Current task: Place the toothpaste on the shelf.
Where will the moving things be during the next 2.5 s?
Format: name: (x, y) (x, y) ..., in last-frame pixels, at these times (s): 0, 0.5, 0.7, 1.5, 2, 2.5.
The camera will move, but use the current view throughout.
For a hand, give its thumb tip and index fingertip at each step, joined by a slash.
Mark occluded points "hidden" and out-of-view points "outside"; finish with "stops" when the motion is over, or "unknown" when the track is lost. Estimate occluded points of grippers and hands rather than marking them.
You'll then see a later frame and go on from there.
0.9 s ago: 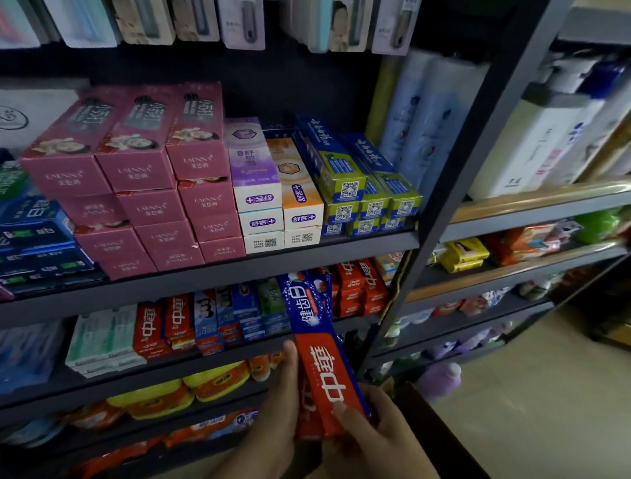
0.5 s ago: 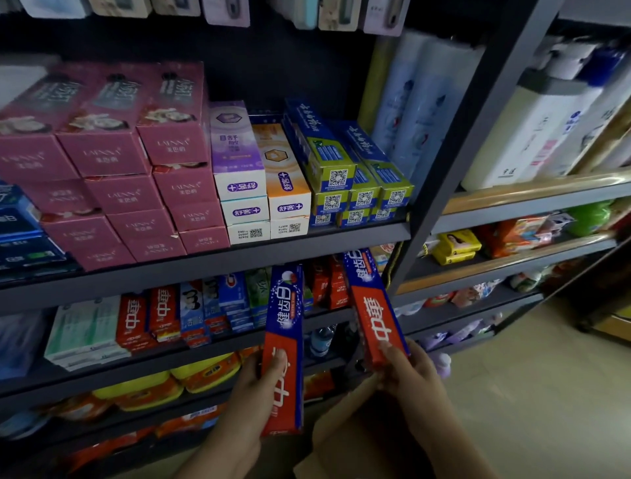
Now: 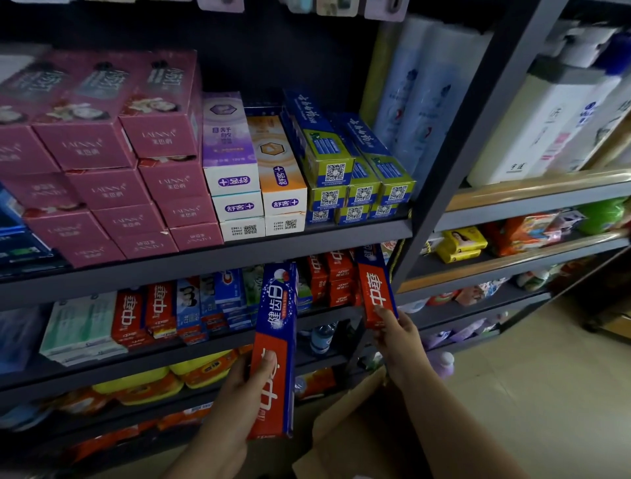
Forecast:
red and blue toothpaste box: (375, 284) (371, 271) (366, 264) (366, 257) (366, 257) hidden
red and blue toothpaste box: (274, 348) (272, 348) (268, 346) (321, 316) (346, 265) (340, 266)
left hand: (277, 349)/(269, 348) (273, 348)/(265, 349) (270, 345)/(261, 346) (323, 306)/(317, 308) (273, 344)/(280, 341) (243, 356)/(248, 355)
right hand: (375, 305)/(379, 305) (378, 284)/(375, 295) (378, 279)/(372, 283) (319, 361)/(325, 351) (349, 265)/(347, 274) (341, 263)/(355, 257)

